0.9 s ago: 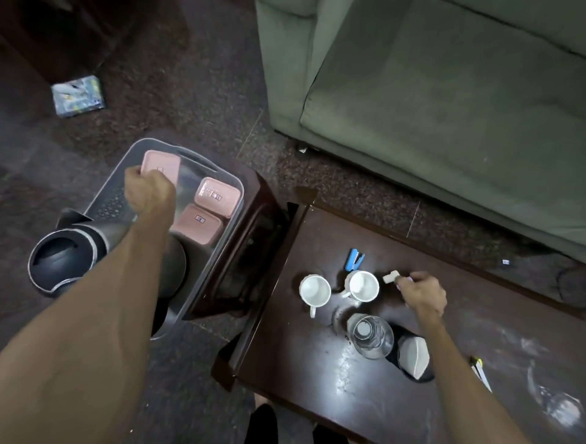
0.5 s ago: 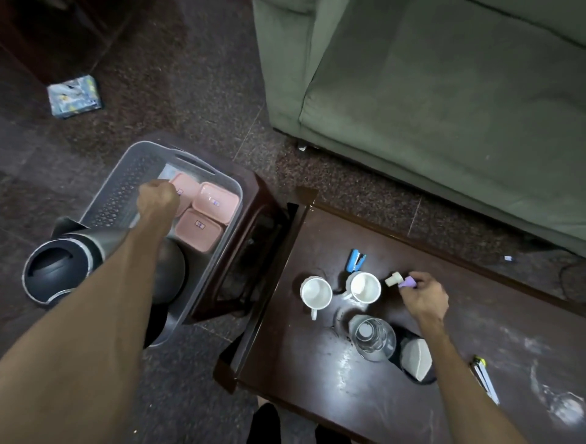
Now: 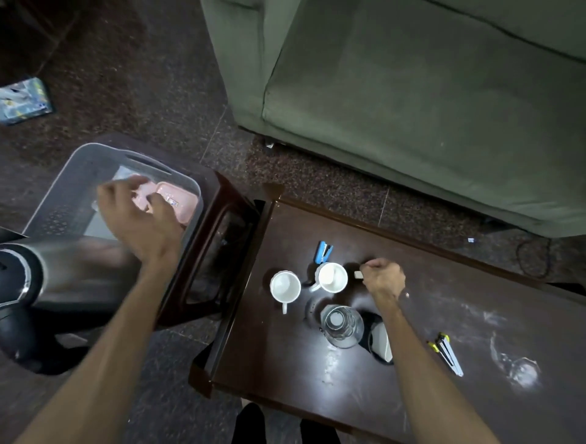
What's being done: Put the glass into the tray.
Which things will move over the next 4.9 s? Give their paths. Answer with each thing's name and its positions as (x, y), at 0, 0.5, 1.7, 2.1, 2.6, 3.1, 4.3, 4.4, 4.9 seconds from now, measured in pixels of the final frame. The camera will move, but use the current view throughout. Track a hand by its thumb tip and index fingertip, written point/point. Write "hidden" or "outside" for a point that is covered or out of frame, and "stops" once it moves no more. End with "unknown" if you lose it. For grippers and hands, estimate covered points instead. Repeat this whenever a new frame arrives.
white cup: (285, 287) (285, 287) (287, 287) (288, 286) (290, 289) (188, 219) (72, 207) (73, 209) (84, 215)
white cup: (331, 277) hidden (331, 282) (331, 279) (332, 280) (241, 201) (76, 161) (77, 163) (85, 177)
small purple and yellow tube: (381, 272) (388, 275) (354, 277) (356, 278) (358, 279) hidden hidden hidden hidden
left hand: (152, 201)/(148, 185) (353, 277)/(357, 260) (297, 303)/(269, 282) (298, 301)/(269, 280) (305, 298)/(276, 283) (203, 232)/(156, 223) (74, 214)/(44, 192) (77, 218)/(47, 195) (87, 225)/(65, 198)
right hand: (362, 266)/(362, 264) (374, 280)/(372, 265) (339, 276)/(328, 273) (340, 279)/(345, 284) (344, 282)/(349, 293) (261, 199)/(267, 205) (85, 147)/(100, 136) (86, 150)/(99, 138) (88, 152)/(90, 143)

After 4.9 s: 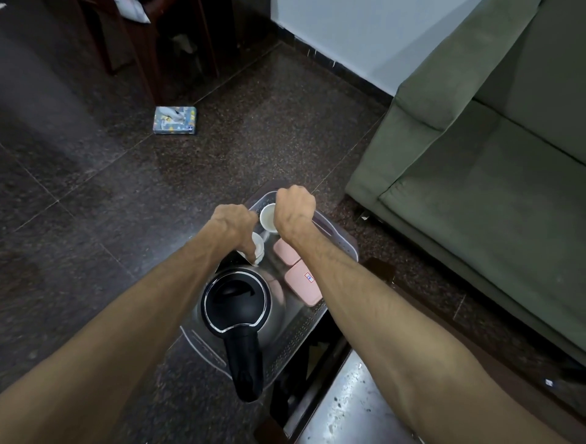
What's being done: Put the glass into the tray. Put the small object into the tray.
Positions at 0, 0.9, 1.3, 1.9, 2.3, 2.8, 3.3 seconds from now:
small white bottle with orange tip: hidden hidden (324, 284) (277, 263) (270, 268) (296, 283) (326, 300)
small purple and yellow tube: hidden (358, 269) (363, 288) (293, 265) (286, 270) (306, 288) (329, 308)
left hand: (261, 259)/(246, 229) (364, 293)/(360, 265) (334, 286)/(325, 278) (280, 257)/(271, 249) (279, 260)/(269, 245) (342, 269)/(337, 268) (476, 390)/(449, 362)
right hand: (284, 201)/(283, 193) (347, 275)/(353, 273) (358, 295)/(347, 284) (289, 269)/(292, 258) (290, 277)/(292, 256) (451, 368)/(449, 362) outside

